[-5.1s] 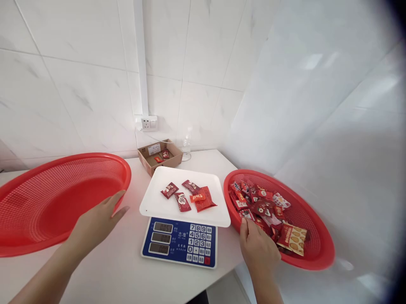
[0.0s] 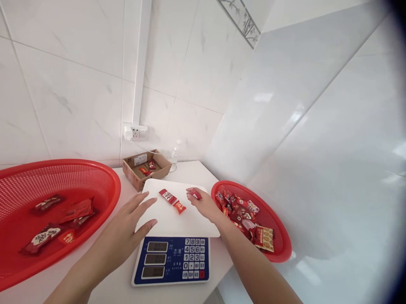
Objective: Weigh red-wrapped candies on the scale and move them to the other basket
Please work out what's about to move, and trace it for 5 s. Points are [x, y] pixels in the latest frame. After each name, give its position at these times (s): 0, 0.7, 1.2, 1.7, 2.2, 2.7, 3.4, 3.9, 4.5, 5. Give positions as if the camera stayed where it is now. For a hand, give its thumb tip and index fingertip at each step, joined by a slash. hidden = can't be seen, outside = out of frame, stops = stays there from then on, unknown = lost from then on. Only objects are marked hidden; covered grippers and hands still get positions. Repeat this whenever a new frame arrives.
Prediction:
small red candy: [194, 193] [189, 198] [195, 203] stops
red and yellow biscuit packet: [264, 238] [264, 238] [264, 238] [257, 219] [251, 198] [209, 189] [200, 201] [210, 201] [243, 225] [243, 225]
left hand: [153, 217]/[155, 199] [151, 218]/[153, 199] [149, 216]/[152, 198] [150, 217]/[153, 198] [151, 218]/[153, 199] [152, 218]/[154, 199] [150, 218]/[153, 199] [150, 216]/[152, 197] [123, 201]/[126, 187] [143, 204]/[146, 193]
right hand: [189, 194]/[186, 192] [187, 206]/[186, 195] [219, 201]/[220, 188] unknown

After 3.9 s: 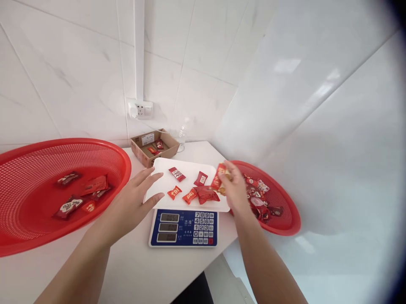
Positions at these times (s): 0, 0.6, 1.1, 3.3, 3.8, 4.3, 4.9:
red and yellow biscuit packet: [221, 177] [257, 205] stops
dark red candy with white label: hidden hidden hidden hidden hidden [236, 168] [184, 184]
left hand: [161, 191]/[161, 174] [133, 175]/[134, 161] [153, 179]/[155, 169] unknown
right hand: [221, 172]/[224, 162] [242, 199]/[239, 202] [242, 200]/[240, 202] unknown

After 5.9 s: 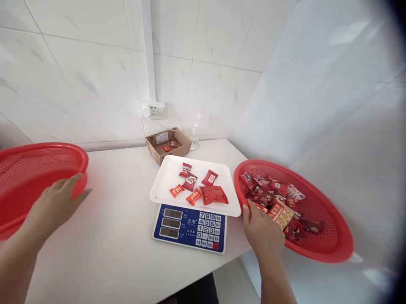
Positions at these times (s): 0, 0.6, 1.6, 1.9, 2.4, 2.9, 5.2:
red plastic basket: [37, 182] [118, 174] stops
small orange-red candy: [193, 196] [193, 196] [196, 182] [192, 171] [139, 164] hidden hidden
left hand: [94, 187]/[88, 172] [154, 199]/[153, 181] [199, 187]/[197, 178] [195, 174]/[193, 167] [146, 165]/[144, 161] [213, 205]/[208, 173] [184, 212]/[191, 189]
right hand: [247, 207]/[250, 201] [247, 208]/[249, 202] [247, 207]/[247, 202] [246, 207]/[248, 201] [246, 208]/[248, 203] [246, 208]/[248, 202] [275, 212]/[282, 194]

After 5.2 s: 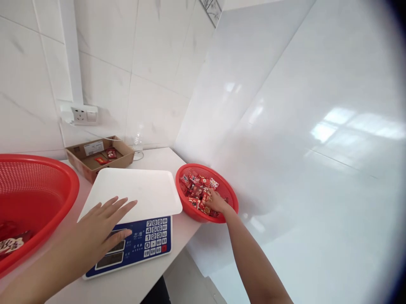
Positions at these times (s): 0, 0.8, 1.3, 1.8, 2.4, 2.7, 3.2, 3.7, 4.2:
red and yellow biscuit packet: hidden hidden hidden [204, 186] [152, 191] [159, 197] stops
red packet with barcode: hidden hidden hidden hidden hidden hidden hidden [210, 186] [156, 177]
left hand: [129, 229]/[136, 202] [111, 231]/[121, 204] [112, 231]/[122, 205] [113, 230]/[121, 205] [108, 230]/[116, 205] [108, 232]/[116, 207] stops
right hand: [205, 202]/[208, 187] [179, 183]/[182, 175] [193, 180]/[193, 180] [200, 173]/[197, 172] [159, 171]/[158, 162] [188, 175]/[190, 166] [204, 196]/[205, 196] [214, 183]/[214, 174] [167, 177]/[165, 166]

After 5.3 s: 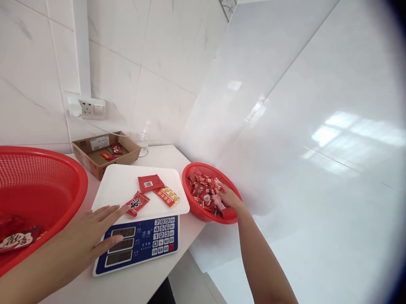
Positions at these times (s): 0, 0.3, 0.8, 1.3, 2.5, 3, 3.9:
small dark red candy: hidden hidden hidden [220, 184] [147, 204] stops
right hand: [216, 192]/[215, 184] [215, 209]/[214, 195] [215, 206]/[215, 201] [219, 188]/[217, 180] [153, 210]/[148, 198] [202, 204]/[201, 205] [203, 205]/[203, 210]

